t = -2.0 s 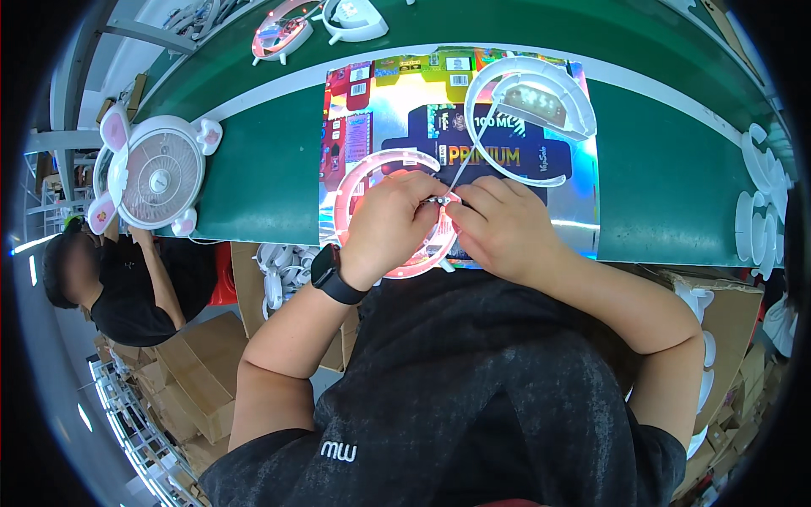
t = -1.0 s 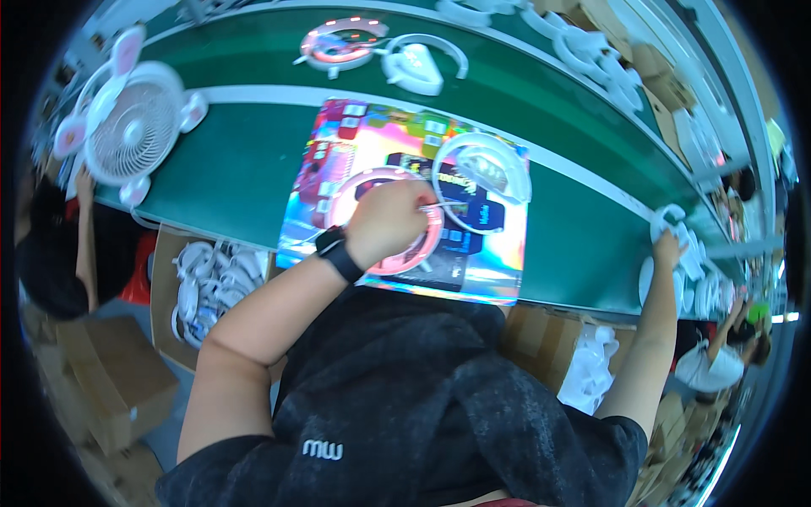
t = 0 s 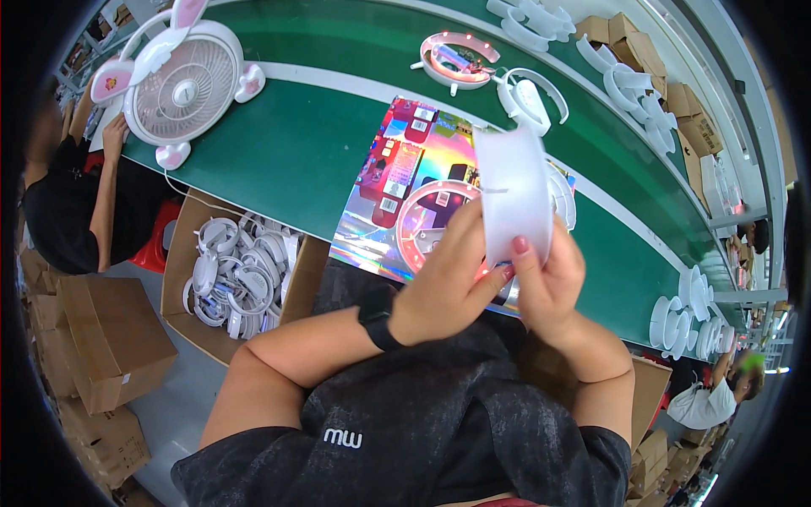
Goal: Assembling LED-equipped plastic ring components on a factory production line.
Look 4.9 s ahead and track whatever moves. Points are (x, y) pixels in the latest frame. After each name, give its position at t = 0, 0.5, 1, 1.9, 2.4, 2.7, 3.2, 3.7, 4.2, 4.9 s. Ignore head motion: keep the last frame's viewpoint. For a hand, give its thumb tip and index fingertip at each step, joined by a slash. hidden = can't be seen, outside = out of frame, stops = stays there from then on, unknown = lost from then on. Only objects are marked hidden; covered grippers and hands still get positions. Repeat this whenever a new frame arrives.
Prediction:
pink-lit LED ring housing: (433, 226) (451, 230) (457, 244) (481, 251) (488, 251) (488, 255) (483, 256) (484, 248) (468, 232) (463, 230)
translucent C-shaped cover: (514, 196) (457, 213) (464, 229) (474, 274) (477, 275) (475, 280) (478, 289) (467, 276) (454, 254) (446, 252)
pink-lit LED ring housing: (457, 61) (457, 61) (457, 61) (457, 61) (457, 61) (457, 61) (457, 61) (457, 61) (616, 153) (620, 160)
white wired ring housing half: (530, 101) (530, 101) (530, 101) (530, 101) (530, 101) (530, 101) (530, 101) (530, 101) (530, 101) (663, 192)
left hand: (500, 262)/(503, 209) (436, 277)/(418, 194) (439, 294)/(412, 219) (466, 176)/(475, 163) (483, 201)/(472, 187) (464, 213)/(459, 195) (459, 220)/(453, 213) (442, 226)/(451, 199) (436, 189)/(432, 177) (429, 187)/(427, 176)
right hand: (515, 243)/(514, 214) (456, 278)/(441, 252) (452, 307)/(448, 274) (518, 266)/(540, 228) (527, 255)/(536, 226) (526, 258)/(537, 221) (526, 258)/(529, 216) (527, 246)/(533, 212) (615, 186)/(629, 182) (617, 192)/(628, 188)

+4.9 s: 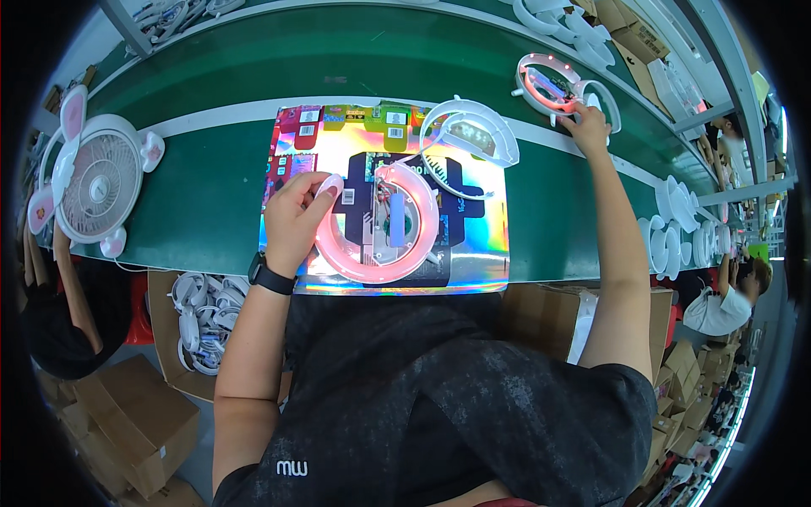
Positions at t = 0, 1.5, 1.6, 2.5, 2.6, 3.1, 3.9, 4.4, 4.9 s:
pink-lit LED ring housing: (380, 223) (337, 212) (342, 211) (336, 254) (334, 256) (335, 251) (446, 53) stops
white wired ring housing half: (470, 142) (470, 142) (470, 142) (436, 148) (433, 148) (418, 144) (505, 57) stops
translucent C-shaped cover: (376, 247) (339, 235) (344, 234) (340, 276) (340, 279) (340, 276) (440, 61) stops
pink-lit LED ring housing: (549, 85) (566, 178) (566, 178) (566, 178) (566, 178) (566, 178) (566, 178) (526, 175) (415, 236)
white wired ring housing half: (598, 109) (607, 210) (607, 210) (607, 210) (607, 210) (607, 210) (607, 210) (601, 216) (507, 243)
left hand: (330, 192)/(327, 180) (361, 249)/(331, 185) (369, 247)/(347, 192) (375, 241)/(368, 222) (381, 248)/(367, 220) (374, 238)/(354, 230) (345, 224)/(337, 210) (405, 275)/(403, 228) (404, 262)/(393, 230)
right hand: (557, 119)/(569, 111) (459, 200)/(452, 173) (472, 193)/(454, 168) (455, 218)/(431, 204) (464, 218)/(437, 202) (459, 214)/(439, 195) (484, 160)/(507, 115) (510, 214)/(521, 178) (512, 240)/(521, 209)

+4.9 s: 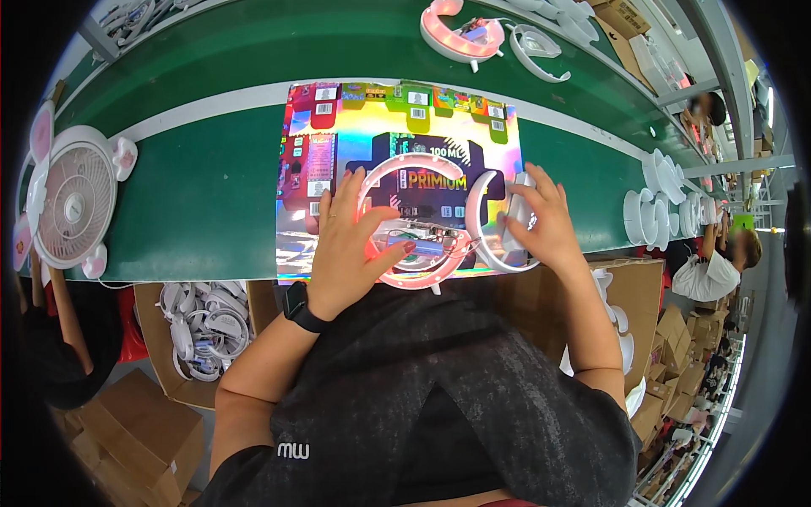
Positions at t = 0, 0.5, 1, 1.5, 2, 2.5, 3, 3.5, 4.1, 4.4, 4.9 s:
pink-lit LED ring housing: (416, 221) (406, 207) (377, 209) (361, 204) (355, 196) (350, 198) (355, 201) (356, 201) (351, 201) (352, 200) (359, 201)
white wired ring housing half: (504, 222) (535, 198) (499, 153) (478, 146) stops
left hand: (405, 248)/(391, 215) (410, 261)/(412, 217) (389, 255)/(373, 226) (388, 249)/(373, 215) (398, 221)/(395, 216) (403, 216)/(401, 194) (384, 209)/(393, 195) (385, 208)/(388, 201) (378, 203)/(383, 190) (382, 198)/(387, 186) (372, 191)/(387, 180)
right hand: (510, 219)/(517, 187) (478, 251)/(478, 242) (484, 222)/(489, 204) (466, 222)/(462, 204) (416, 224)/(419, 204) (410, 215)/(409, 206) (408, 213)/(406, 203) (404, 209)/(405, 201) (404, 212)/(404, 206) (409, 219)/(409, 209) (620, 175)/(632, 168)

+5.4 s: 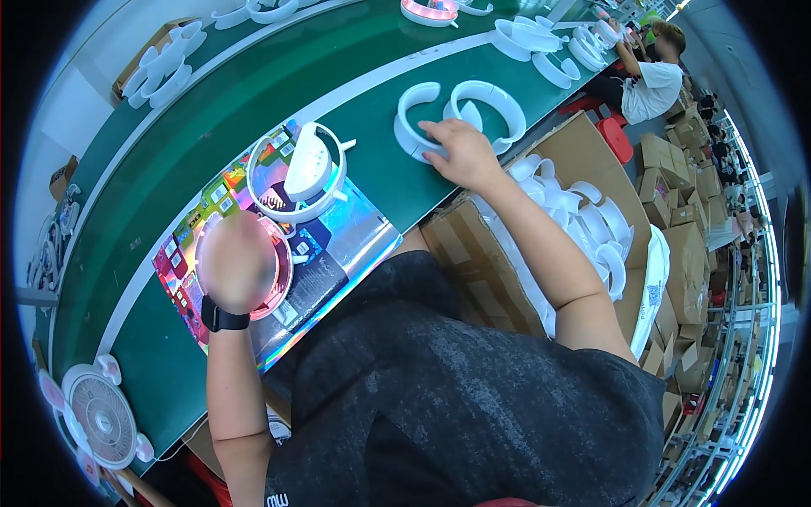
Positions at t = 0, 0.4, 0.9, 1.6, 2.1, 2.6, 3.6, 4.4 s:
pink-lit LED ring housing: (248, 264) (251, 265) (248, 260) (257, 247) (263, 246) (287, 260) (308, 286) (292, 285)
translucent C-shaped cover: (418, 123) (471, 83) (291, 190) (246, 243) (253, 242) (295, 275) (315, 304) (298, 301)
translucent C-shaped cover: (489, 112) (443, 122) stops
left hand: (255, 234)/(251, 220) (243, 273)/(221, 245) (229, 286)/(180, 253) unknown
right hand: (432, 150)/(426, 126) (478, 95)/(471, 80) (318, 248)/(288, 225) (274, 291)/(239, 291) (295, 302)/(259, 301) (313, 195)/(317, 196) (315, 242)/(305, 228) (311, 338)/(269, 285)

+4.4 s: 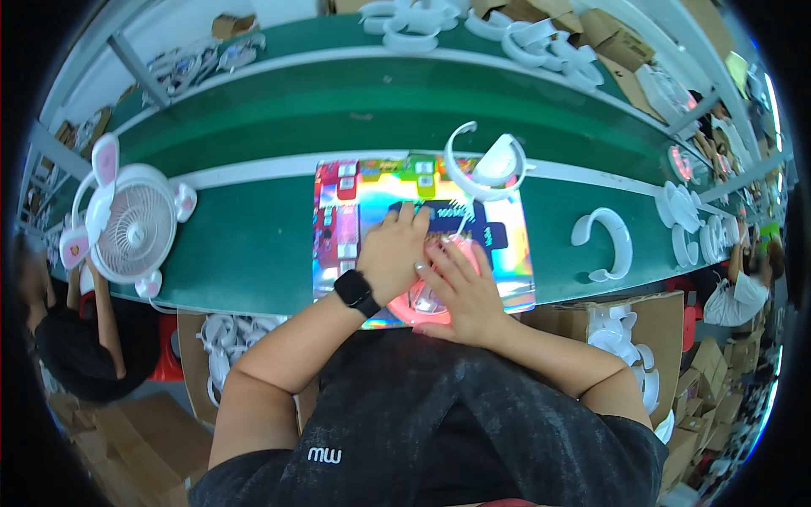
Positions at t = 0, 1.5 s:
pink-lit LED ring housing: (433, 279) (451, 87)
translucent C-shaped cover: (428, 294) (444, 95)
left hand: (420, 250)/(423, 211) (391, 255)/(387, 234)
right hand: (419, 329)/(423, 267) (391, 187)/(392, 178)

